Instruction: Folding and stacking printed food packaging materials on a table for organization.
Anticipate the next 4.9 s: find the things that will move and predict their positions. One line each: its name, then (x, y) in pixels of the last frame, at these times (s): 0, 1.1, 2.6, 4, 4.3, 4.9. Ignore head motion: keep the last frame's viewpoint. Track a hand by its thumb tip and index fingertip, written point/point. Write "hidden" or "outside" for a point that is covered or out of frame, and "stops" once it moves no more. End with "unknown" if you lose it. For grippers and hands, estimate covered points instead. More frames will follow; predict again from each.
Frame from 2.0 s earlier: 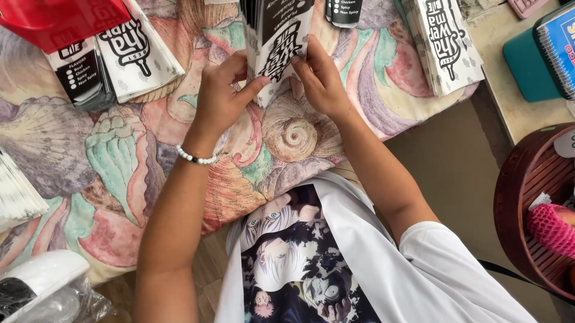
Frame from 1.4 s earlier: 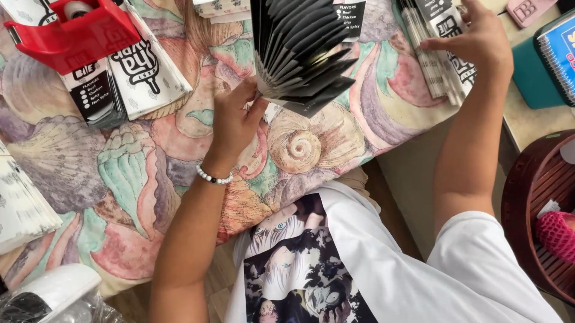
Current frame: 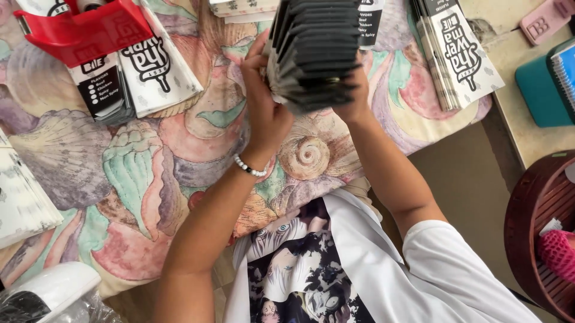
bundle of folded black-and-white shawarma wrappers: (313, 54) (317, 50) (303, 104) (303, 101) (298, 103) (296, 100)
left hand: (301, 79)/(277, 58) (305, 84)/(280, 71) (303, 161)/(293, 160) (278, 121)/(282, 121) (282, 111)/(277, 121) (264, 127)/(266, 73)
right hand: (359, 12)/outside (331, 84)/(328, 84) (327, 89)/(314, 84) (316, 128)/(315, 128) (311, 130)/(314, 123) (310, 129)/(304, 95)

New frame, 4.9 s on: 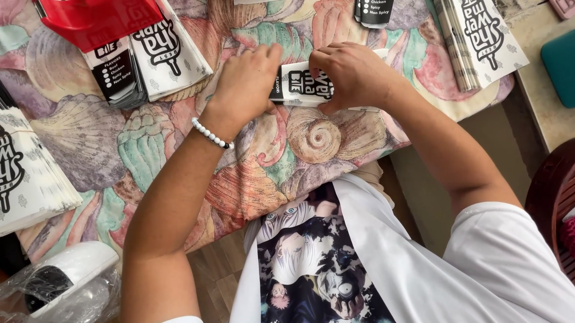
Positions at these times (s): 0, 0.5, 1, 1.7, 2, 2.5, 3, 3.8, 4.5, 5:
bundle of folded black-and-white shawarma wrappers: (307, 83) (311, 82) (307, 87) (319, 85) (318, 86) (309, 88) (307, 88) (313, 83) stops
left hand: (275, 110)/(276, 55) (269, 110)/(264, 76) (274, 126)/(266, 82) (268, 129)/(261, 95) (269, 127)/(260, 96) (268, 128)/(257, 105) (271, 128)/(258, 99) (272, 125)/(259, 98) (275, 117)/(284, 112) (281, 125)/(290, 114)
right hand: (322, 112)/(316, 77) (344, 116)/(323, 38) (367, 109)/(336, 37) (379, 113)/(385, 26) (379, 111)/(376, 29) (354, 116)/(329, 30) (347, 117)/(316, 38) (292, 113)/(282, 81) (294, 114)/(287, 93) (357, 99)/(347, 94)

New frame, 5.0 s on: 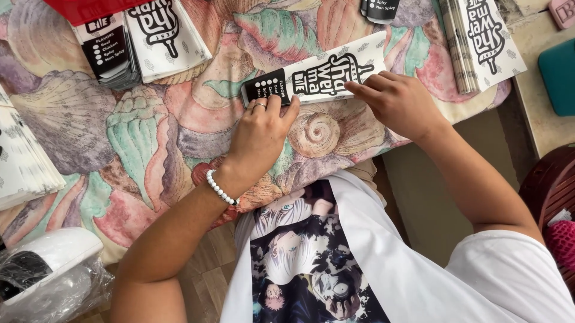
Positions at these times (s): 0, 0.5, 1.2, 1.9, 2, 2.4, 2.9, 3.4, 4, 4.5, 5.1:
left hand: (281, 115)/(291, 104) (284, 115)/(296, 107) (282, 95)/(278, 66) (284, 96)/(275, 58) (286, 97)/(278, 59) (277, 100)/(287, 65) (328, 103)/(313, 50) (325, 101)/(311, 49) (326, 101)/(314, 50) (328, 103)/(306, 42) (327, 101)/(308, 48)
right hand: (359, 92)/(350, 87) (354, 103)/(339, 97) (331, 102)/(313, 56) (332, 103)/(315, 56) (331, 104)/(315, 59) (330, 102)/(313, 57) (335, 102)/(317, 56) (366, 100)/(346, 38) (370, 97)/(401, 44) (339, 104)/(326, 50) (371, 103)/(363, 36)

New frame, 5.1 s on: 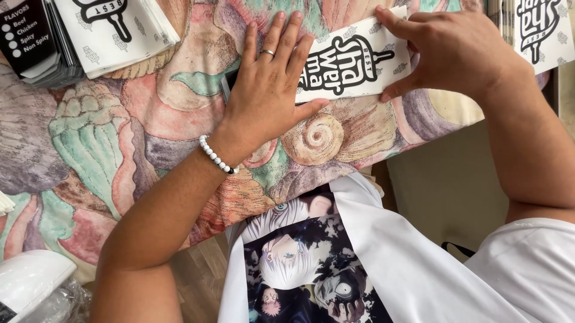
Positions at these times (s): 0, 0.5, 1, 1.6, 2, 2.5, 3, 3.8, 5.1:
left hand: (331, 103)/(310, 30) (330, 102)/(312, 30) (331, 102)/(313, 27) (323, 97)/(311, 33) (322, 96)/(312, 33) (322, 97)/(313, 31) (322, 96)/(313, 31) (315, 106)/(302, 37) (263, 115)/(245, 79)
right hand: (384, 104)/(380, 11) (384, 89)/(375, 7) (324, 79)/(325, 16) (321, 100)/(314, 27) (326, 106)/(320, 25) (368, 105)/(373, 14) (345, 73)/(343, 11) (326, 104)/(315, 38) (335, 110)/(309, 22)

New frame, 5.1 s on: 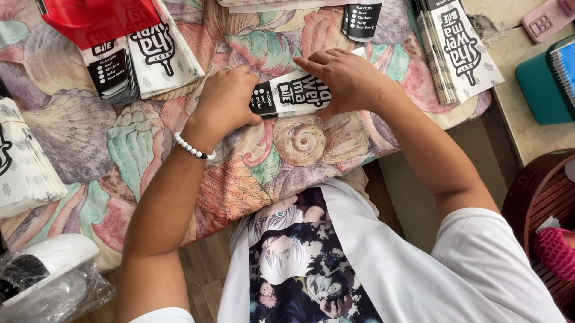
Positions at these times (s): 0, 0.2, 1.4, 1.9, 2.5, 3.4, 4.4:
bundle of folded black-and-white shawarma wrappers: (301, 90) (302, 91) (303, 85) (299, 82) (304, 80) (303, 81) (321, 77)
left hand: (262, 125)/(249, 99) (262, 125)/(253, 88) (261, 120)/(249, 90) (287, 103)/(283, 62) (292, 99)/(278, 63) (296, 105)/(278, 64) (298, 103)/(305, 49)
right hand: (318, 120)/(293, 58) (318, 120)/(292, 57) (294, 107)/(285, 68) (290, 111)/(282, 73) (335, 109)/(322, 52) (302, 108)/(295, 60) (329, 65)/(309, 64)

